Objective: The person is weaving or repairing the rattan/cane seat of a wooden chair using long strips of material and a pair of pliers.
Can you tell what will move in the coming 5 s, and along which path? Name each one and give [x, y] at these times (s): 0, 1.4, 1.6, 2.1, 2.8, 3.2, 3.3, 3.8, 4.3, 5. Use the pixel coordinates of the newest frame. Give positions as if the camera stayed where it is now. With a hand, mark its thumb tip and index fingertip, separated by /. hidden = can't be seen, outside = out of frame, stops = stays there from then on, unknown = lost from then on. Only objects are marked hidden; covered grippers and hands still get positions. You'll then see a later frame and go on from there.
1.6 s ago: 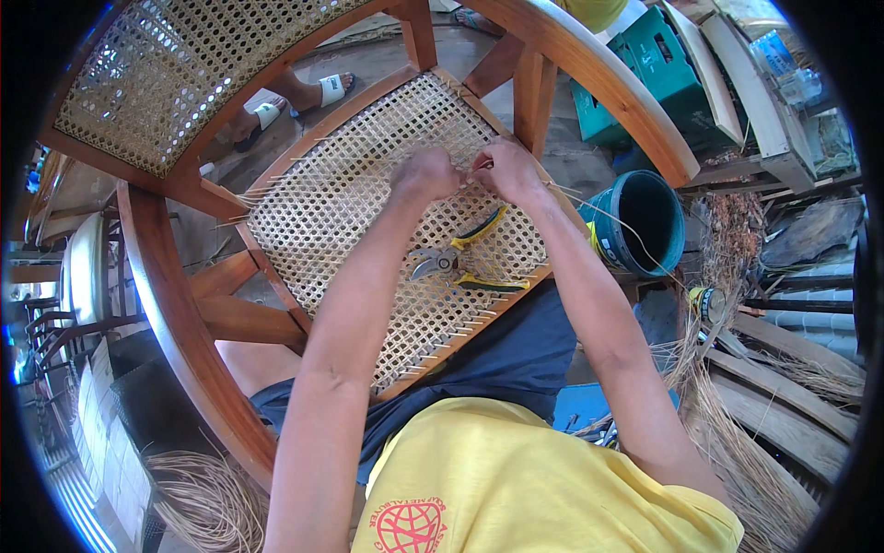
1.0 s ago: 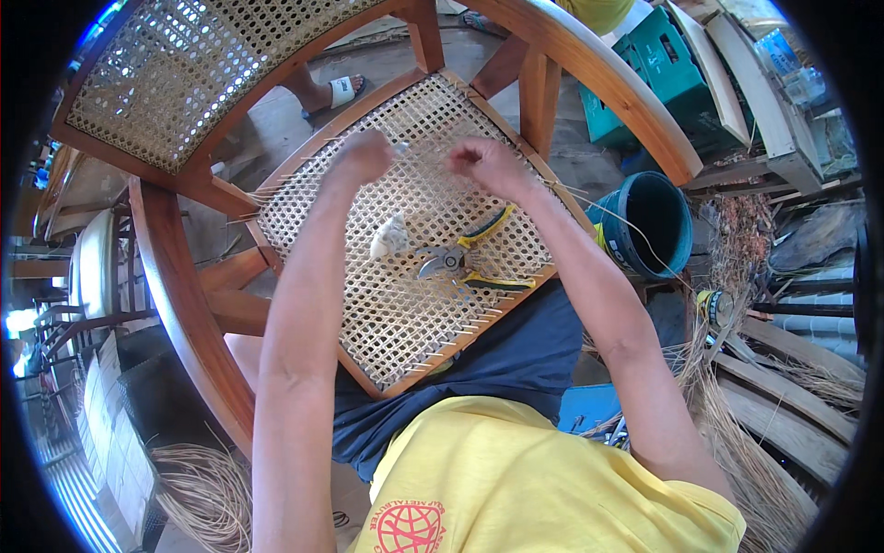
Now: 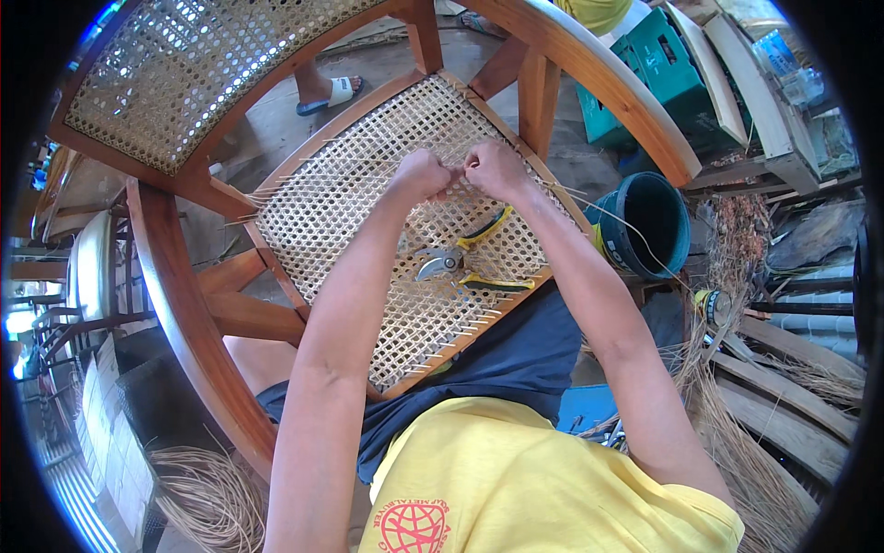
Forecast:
small metal blade: hidden [244, 110] [254, 112] [353, 130] [453, 160] [423, 173] [428, 182] hidden hidden [416, 151]
thin rattan strand: [461, 169] [353, 161] [295, 167] [364, 121] [485, 155] [459, 169] [461, 170] [465, 169] [436, 159] [433, 154]
left hand: [462, 170]/[444, 188] [241, 113]/[225, 132] [247, 118]/[231, 129] [278, 151]/[270, 149] [463, 167]/[437, 166] [435, 173]/[405, 195] [427, 182]/[411, 199] [445, 184]/[434, 189] [381, 150]/[369, 151] [425, 157]/[403, 171]
right hand: [471, 172]/[474, 169] [389, 160]/[394, 165] [325, 162]/[327, 165] [368, 131]/[377, 134] [491, 152]/[493, 153] [472, 168]/[472, 166] [475, 166]/[473, 164] [474, 166]/[475, 166] [448, 161]/[469, 167] [443, 157]/[447, 158]

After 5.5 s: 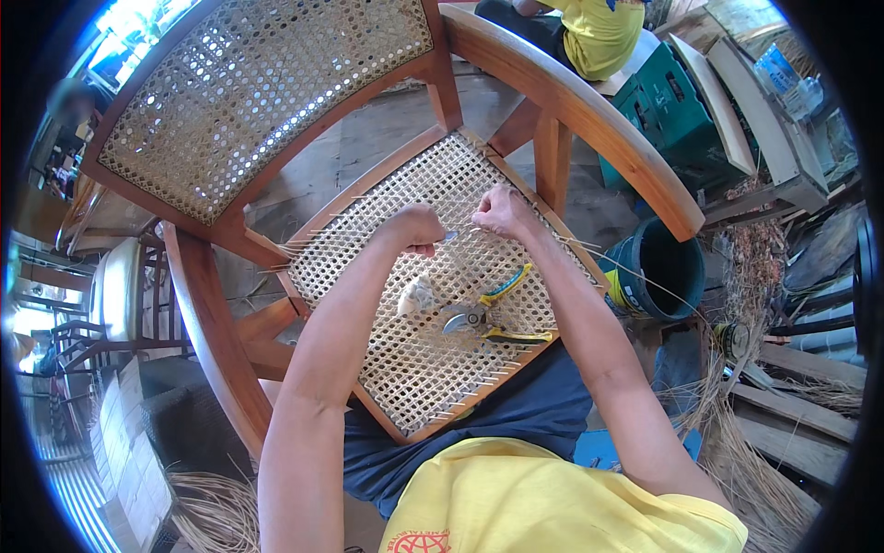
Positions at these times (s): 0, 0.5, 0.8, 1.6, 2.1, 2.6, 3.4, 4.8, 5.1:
small metal blade: [449, 235] hidden hidden [407, 185] [421, 219] [433, 250] [397, 205] [359, 199] [423, 217]
thin rattan strand: [467, 228] [465, 221] [460, 224] [427, 201] [456, 221] [446, 227] [425, 214] [452, 242] [465, 226]
left hand: [446, 235]/[432, 249] [446, 233]/[431, 244] [446, 236]/[437, 244] [408, 189]/[380, 199] [429, 234]/[419, 237] [441, 216]/[436, 243] [405, 212]/[386, 219] [360, 209]/[346, 197] [421, 231]/[406, 221]
right hand: [477, 219]/[486, 219] [476, 217]/[483, 215] [469, 223]/[477, 219] [433, 200]/[433, 201] [467, 215]/[472, 215] [457, 226]/[457, 222] [432, 212]/[434, 212] [462, 238]/[472, 218] [477, 228]/[479, 221]

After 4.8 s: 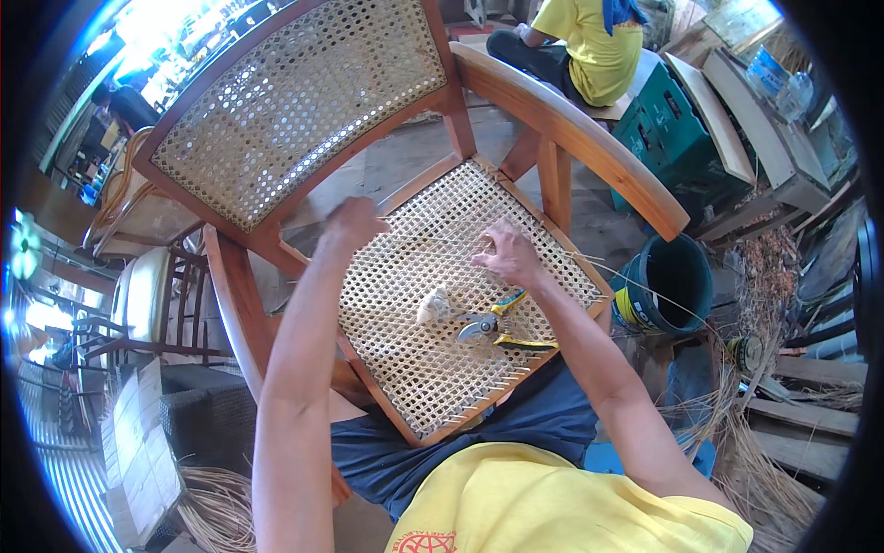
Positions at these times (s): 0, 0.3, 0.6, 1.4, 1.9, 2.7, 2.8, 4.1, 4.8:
small metal blade: [383, 220] [441, 238] [443, 235] [357, 216] [386, 233] [431, 259] [429, 257] [410, 230] [364, 205]
thin rattan strand: [467, 260] [479, 245] [483, 248] [421, 240] [450, 239] [446, 249] [447, 247] [463, 242] hidden
left hand: [383, 229]/[371, 217] [439, 250]/[426, 241] [444, 247]/[426, 240] [344, 229]/[332, 226] [428, 244]/[408, 260] [440, 227]/[436, 258] [446, 237]/[433, 259] [416, 238]/[399, 230] [369, 237]/[347, 224]
right hand: [476, 256]/[486, 238] [490, 247]/[492, 241] [498, 249]/[497, 246] [420, 243]/[425, 239] [462, 234]/[464, 232] [453, 245]/[458, 242] [454, 243]/[458, 238] [480, 241]/[483, 237] [523, 74]/[542, 92]

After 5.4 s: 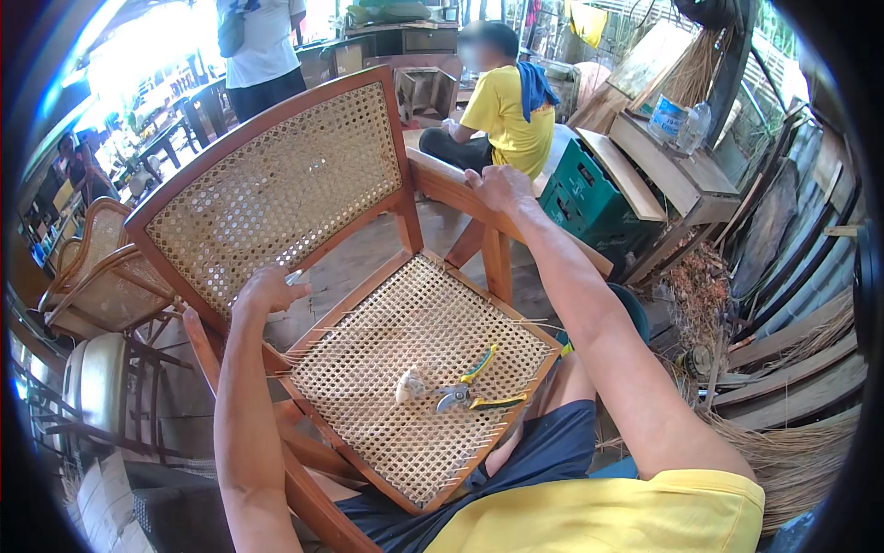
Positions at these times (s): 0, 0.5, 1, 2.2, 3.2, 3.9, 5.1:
small metal blade: [293, 276] [293, 281] [293, 279] [297, 287] [302, 275] [303, 284] [327, 306]
left hand: [310, 291]/[286, 282] [305, 298]/[281, 289] [308, 294]/[284, 278] [313, 301]/[289, 289] [313, 291]/[296, 288] [317, 299]/[296, 301] [332, 323]/[313, 304]
right hand: [470, 173]/[489, 182] [470, 175]/[488, 193] [468, 184]/[476, 197] [465, 184]/[480, 193] [484, 213]/[486, 198] [476, 193]/[489, 195] [403, 344]/[400, 322]

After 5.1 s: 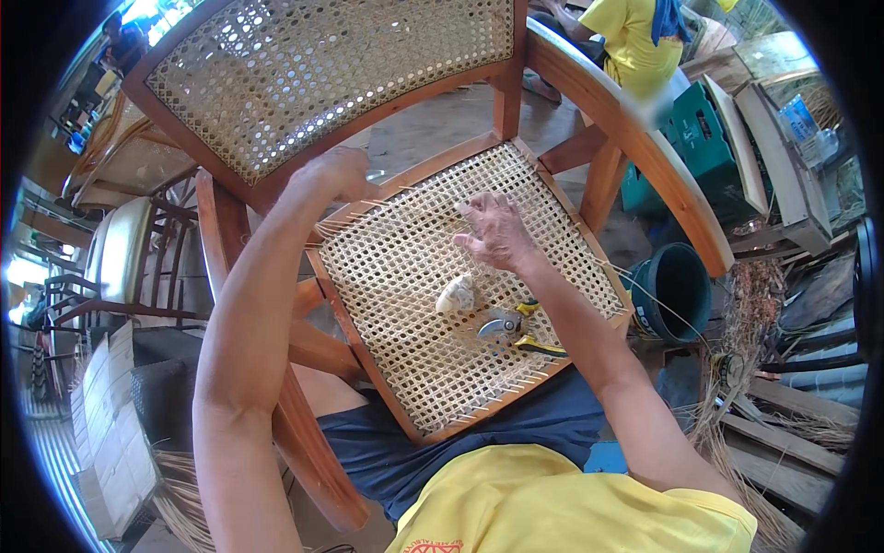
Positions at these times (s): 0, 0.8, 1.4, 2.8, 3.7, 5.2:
small metal blade: [374, 176] [435, 219] hidden [431, 225] hidden hidden
thin rattan strand: [439, 212] [453, 218] [468, 209] [450, 219] [434, 217] [429, 221]
left hand: [376, 197]/[358, 170] [424, 222]/[414, 235] [443, 225]/[437, 228] [418, 223]/[413, 224] [359, 193]/[341, 185] [373, 202]/[356, 202]
right hand: [457, 237]/[460, 211] [477, 216]/[474, 215] [477, 213]/[480, 212] [472, 213]/[464, 212] [451, 220]/[444, 216] [445, 219]/[439, 217]

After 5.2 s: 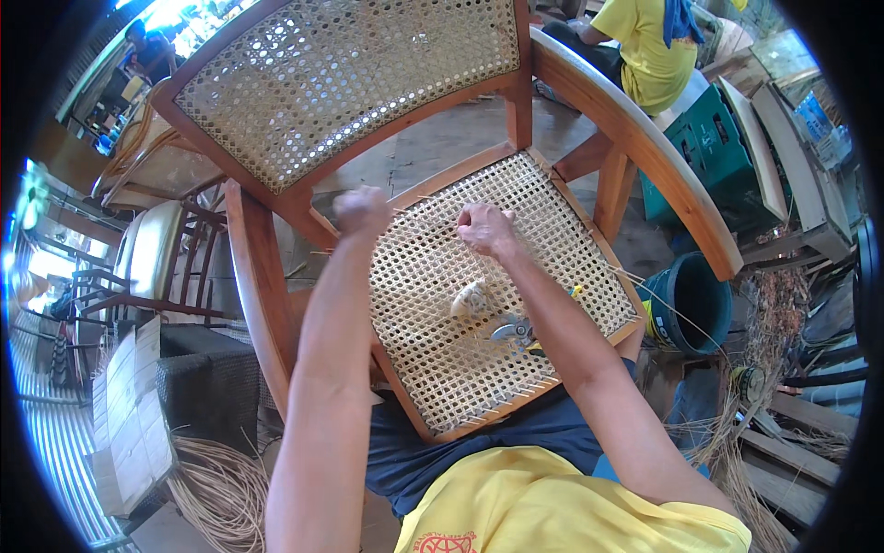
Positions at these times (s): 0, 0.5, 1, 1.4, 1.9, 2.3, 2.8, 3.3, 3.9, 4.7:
small metal blade: hidden hidden hidden hidden [413, 197] [419, 217] [380, 175] [421, 222] [422, 230] [379, 208]
thin rattan strand: [450, 229] [416, 196] [450, 217] [443, 224] [448, 218] [442, 226] [414, 199] [436, 216] [434, 222] [398, 211]
left hand: [397, 211]/[381, 210] [386, 216]/[375, 213] [432, 221]/[427, 217] [445, 224]/[424, 237] [413, 200]/[396, 202] [440, 229]/[424, 234] [391, 191]/[380, 187] [417, 224]/[407, 236] [428, 213]/[421, 234] [371, 213]/[368, 211]
right hand: [466, 227]/[461, 226] [430, 199]/[432, 200] [464, 217]/[462, 219] [451, 227]/[449, 223] [457, 216]/[462, 220] [450, 224]/[453, 222] [429, 208]/[429, 201] [453, 213]/[456, 219] [443, 223]/[445, 222] [414, 216]/[417, 218]

